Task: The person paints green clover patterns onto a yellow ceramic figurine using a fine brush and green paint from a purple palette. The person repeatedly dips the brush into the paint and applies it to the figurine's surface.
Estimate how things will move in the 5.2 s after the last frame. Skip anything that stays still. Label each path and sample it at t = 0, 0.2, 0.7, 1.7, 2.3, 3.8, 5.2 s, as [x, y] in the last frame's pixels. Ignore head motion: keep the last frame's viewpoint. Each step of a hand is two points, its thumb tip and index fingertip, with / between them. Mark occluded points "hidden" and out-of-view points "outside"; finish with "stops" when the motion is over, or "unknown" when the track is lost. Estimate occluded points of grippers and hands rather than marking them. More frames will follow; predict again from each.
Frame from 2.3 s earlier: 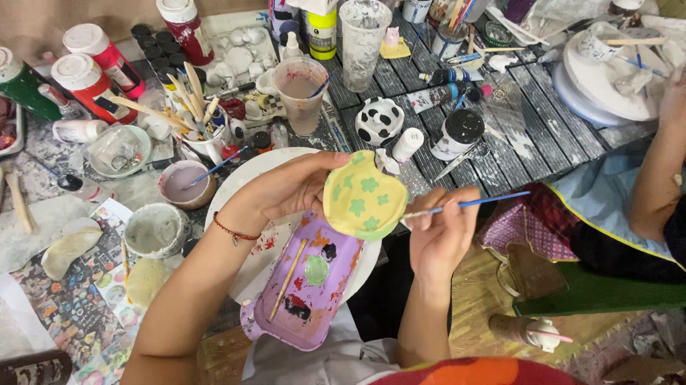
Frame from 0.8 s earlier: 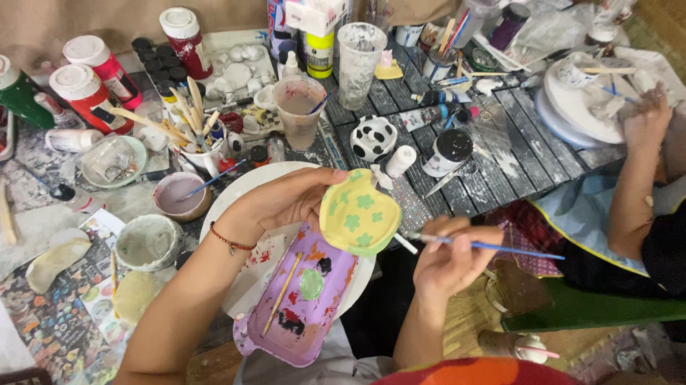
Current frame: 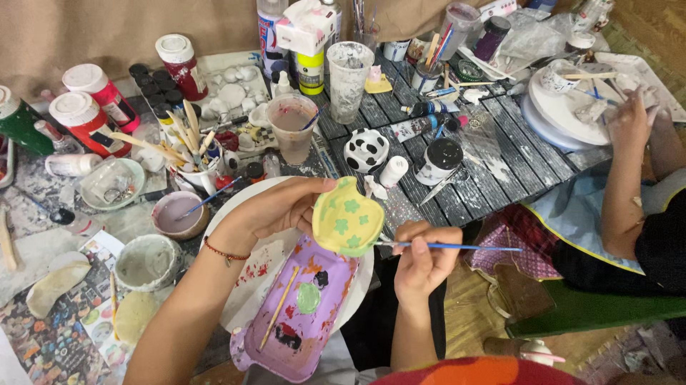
fine blue paintbrush: [446, 246] [463, 248] [469, 255] [427, 303] [452, 300] [426, 235] [424, 220]
right hand: [419, 240]/[425, 240] [440, 236]/[445, 238] [444, 236]/[452, 239] [400, 277]/[417, 276] [418, 263]/[429, 265] [409, 231]/[415, 232] [429, 212]/[420, 224]

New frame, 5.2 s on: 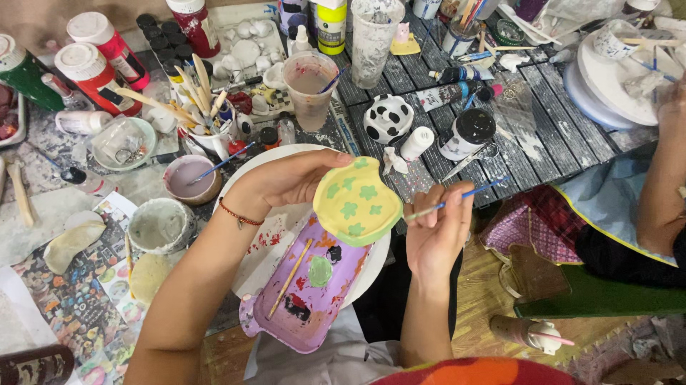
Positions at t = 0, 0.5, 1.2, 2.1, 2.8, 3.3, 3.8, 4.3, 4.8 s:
yellow ceramic dish with green clovers: [357, 202] [319, 207] [269, 179] [278, 107] [322, 192] [328, 192] stops
fine blue paintbrush: [452, 200] [445, 228] [425, 198] [345, 41] [364, 277] [360, 287] [362, 292] [363, 290] [368, 288]
left hand: [344, 157]/[363, 171] [309, 172]/[326, 183] [248, 155]/[276, 149] [267, 91]/[268, 85] [320, 160]/[331, 176] [319, 157]/[342, 172] stops
right hand: [459, 191]/[447, 203] [417, 226]/[424, 227] [386, 201]/[401, 192] [338, 47]/[339, 46] [337, 274]/[338, 269] [332, 280]/[333, 278] [331, 285]/[333, 282] [335, 278]/[338, 279] [337, 276]/[341, 276]

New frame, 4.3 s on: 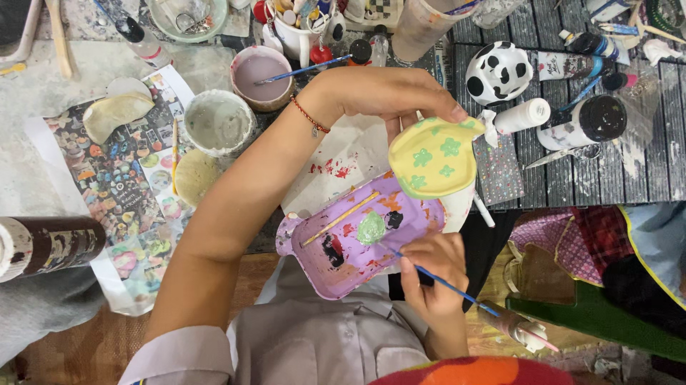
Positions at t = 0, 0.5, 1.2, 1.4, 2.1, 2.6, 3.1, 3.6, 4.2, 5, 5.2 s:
yellow ceramic dish with green clovers: [433, 158] [433, 160] [440, 139] [452, 117] [464, 125] [459, 130] [459, 132] [455, 139] [452, 143] [443, 149] [439, 151]
fine blue paintbrush: [434, 277] [437, 274] [477, 271] [558, 244] [559, 257] [549, 276] [578, 279] [599, 266] [603, 256] [575, 262] [579, 260]
left hand: [455, 114]/[460, 135] [456, 116]/[455, 137] [455, 91]/[455, 124] [462, 54]/[477, 83] [476, 62]/[488, 88] [473, 66]/[486, 87] [474, 68]/[483, 96] [474, 76]/[477, 101] [473, 78]/[473, 107] [466, 87]/[466, 113] [463, 91]/[463, 117]
right hand: [402, 251]/[410, 255] [402, 248]/[411, 252] [457, 259]/[466, 255] [549, 244]/[547, 236] [534, 234]/[544, 226] [519, 255]/[524, 243] [551, 255]/[564, 246] [585, 254]/[589, 246] [588, 244]/[592, 236] [555, 252]/[566, 242] [547, 250]/[561, 236]

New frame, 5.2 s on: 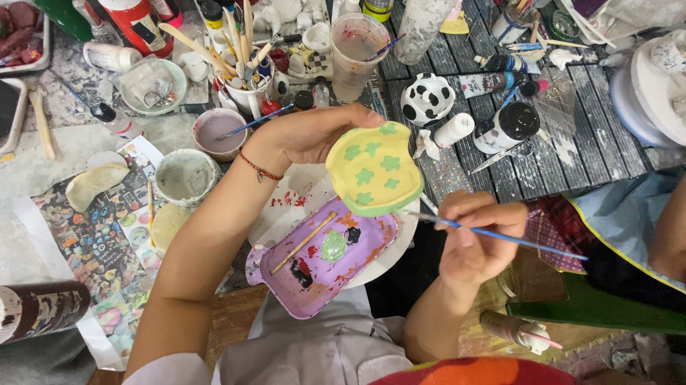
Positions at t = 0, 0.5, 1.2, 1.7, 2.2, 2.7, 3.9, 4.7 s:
yellow ceramic dish with green clovers: [373, 169] [372, 179] [373, 186] [409, 144] [417, 151] [416, 156] [412, 163] [404, 174]
fine blue paintbrush: [493, 234] [487, 241] [500, 237] [520, 234] [496, 253] [480, 247] [509, 251] [512, 242]
left hand: [376, 118]/[387, 139] [377, 128]/[390, 152] [379, 137]/[394, 157] [410, 138]/[414, 119] [417, 152]/[417, 129] [416, 153]/[420, 131] [414, 156]/[422, 141] [408, 153]/[418, 151]
right hand: [463, 230]/[479, 218] [457, 240]/[470, 228] [463, 227]/[479, 221] [510, 221]/[525, 221] [478, 240]/[491, 230] [453, 226]/[470, 224] [493, 236]/[503, 230] [494, 230]/[507, 224]

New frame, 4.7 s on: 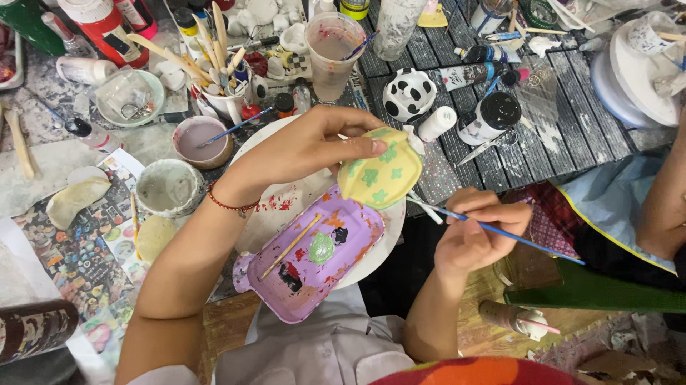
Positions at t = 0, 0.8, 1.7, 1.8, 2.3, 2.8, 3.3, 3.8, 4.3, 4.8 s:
yellow ceramic dish with green clovers: [379, 169] [378, 180] [376, 184] [376, 184] [377, 183] [377, 184] [377, 184] [376, 181] stops
fine blue paintbrush: [493, 229] [501, 224] [489, 243] [486, 240] [481, 245] [470, 251] [474, 260] [471, 259] [468, 260] [463, 256]
left hand: [380, 148]/[393, 145] [381, 163]/[394, 153] [381, 167]/[392, 159] [381, 169]/[393, 160] [384, 161]/[390, 161] [384, 165]/[390, 163] [384, 163]/[391, 163] [383, 160]/[390, 159] stops
right hand: [474, 218]/[487, 212] [485, 219]/[491, 208] [468, 224]/[487, 221] [465, 222]/[486, 219] [456, 222]/[480, 223] [443, 224]/[462, 221] [452, 237]/[472, 232] [444, 233]/[460, 229] [445, 236]/[462, 232] [440, 230]/[457, 228]

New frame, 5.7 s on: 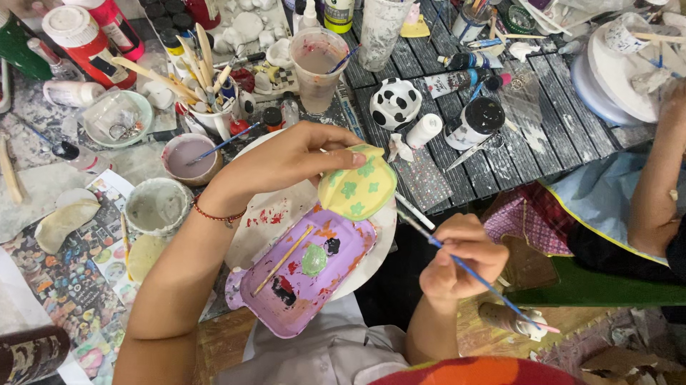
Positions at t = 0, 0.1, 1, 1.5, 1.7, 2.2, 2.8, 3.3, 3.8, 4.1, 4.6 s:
yellow ceramic dish with green clovers: [358, 183] [359, 183] [361, 149] [357, 157] [353, 157] [338, 150] [267, 62] [271, 147] [293, 182] [319, 184] [327, 192]
fine blue paintbrush: [466, 268] [473, 261] [457, 230] [464, 233] [455, 236] [438, 237] [358, 24] [414, 127] [418, 237] [392, 277] [396, 275]
purple paint palette tray: [303, 266] [303, 266] [303, 266] [330, 268] [318, 264] stops
left hand: [359, 160]/[369, 158] [358, 159]/[368, 160] [347, 113]/[361, 127] [341, 120]/[358, 131] [341, 120]/[357, 138] [334, 113]/[352, 128] [222, 33]/[258, 40] [268, 111]/[279, 135] [279, 144]/[300, 164] [308, 147]/[332, 153] [313, 155]/[340, 161]
right hand: [446, 256]/[462, 244] [461, 250]/[474, 240] [445, 222]/[444, 221] [457, 227]/[460, 226] [447, 233]/[449, 229] [407, 230]/[418, 223] [344, 29]/[347, 27] [405, 127]/[413, 129] [406, 236]/[407, 233] [366, 267]/[368, 262] [371, 264]/[372, 261]

